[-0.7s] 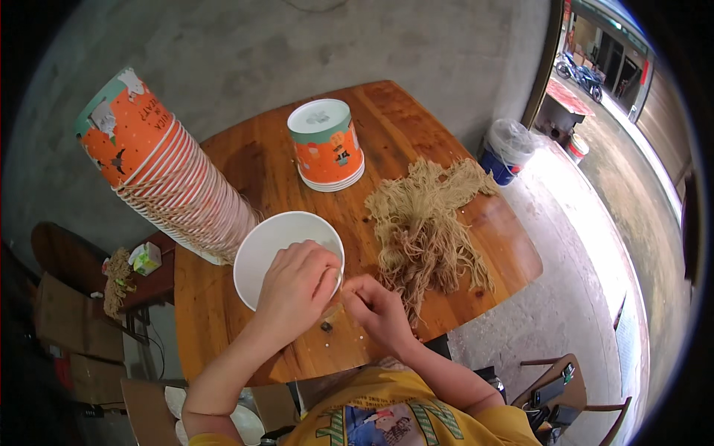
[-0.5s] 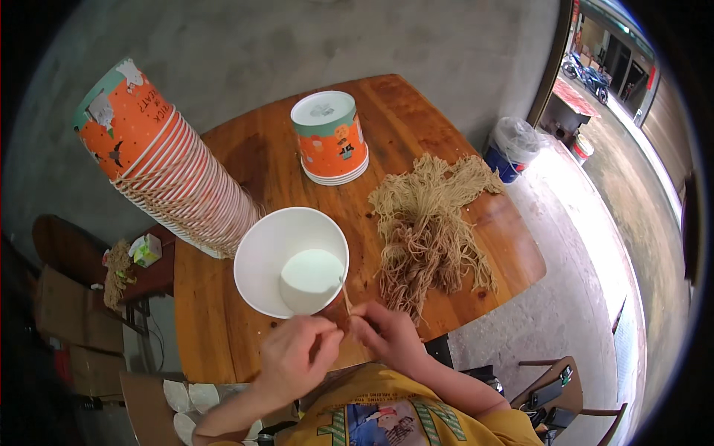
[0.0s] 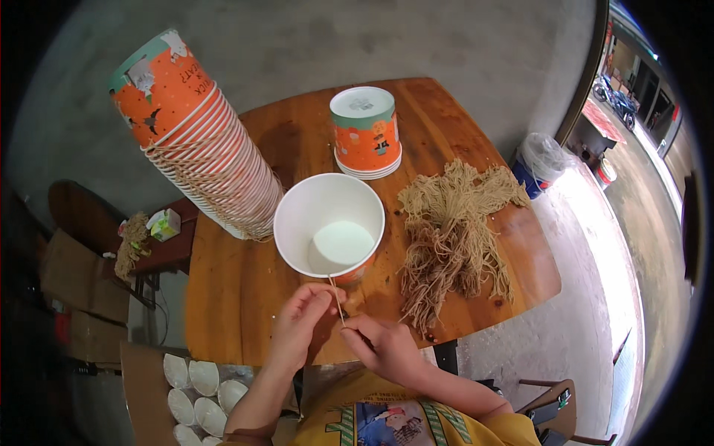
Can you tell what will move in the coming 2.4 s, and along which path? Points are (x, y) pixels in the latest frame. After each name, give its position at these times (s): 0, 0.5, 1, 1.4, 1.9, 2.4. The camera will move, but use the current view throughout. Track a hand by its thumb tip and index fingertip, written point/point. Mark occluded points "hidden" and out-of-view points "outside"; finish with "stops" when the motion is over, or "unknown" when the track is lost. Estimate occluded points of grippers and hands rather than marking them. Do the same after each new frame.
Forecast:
orange paper bucket with white interior: (330, 229) (330, 229) (330, 229) (330, 224) (305, 261) (300, 264)
piece of twine: (339, 307) (337, 309) (319, 309) (326, 328) (354, 222) (368, 236)
left hand: (326, 294)/(336, 292) (328, 288)/(337, 289) (308, 274)/(321, 278) (364, 285)/(360, 256) (267, 261)/(262, 261) (378, 337)/(362, 304)
right hand: (346, 335)/(348, 329) (347, 340)/(347, 334) (332, 352)/(334, 341) (342, 403)/(336, 394) (412, 210)/(406, 227) (404, 241)/(397, 265)

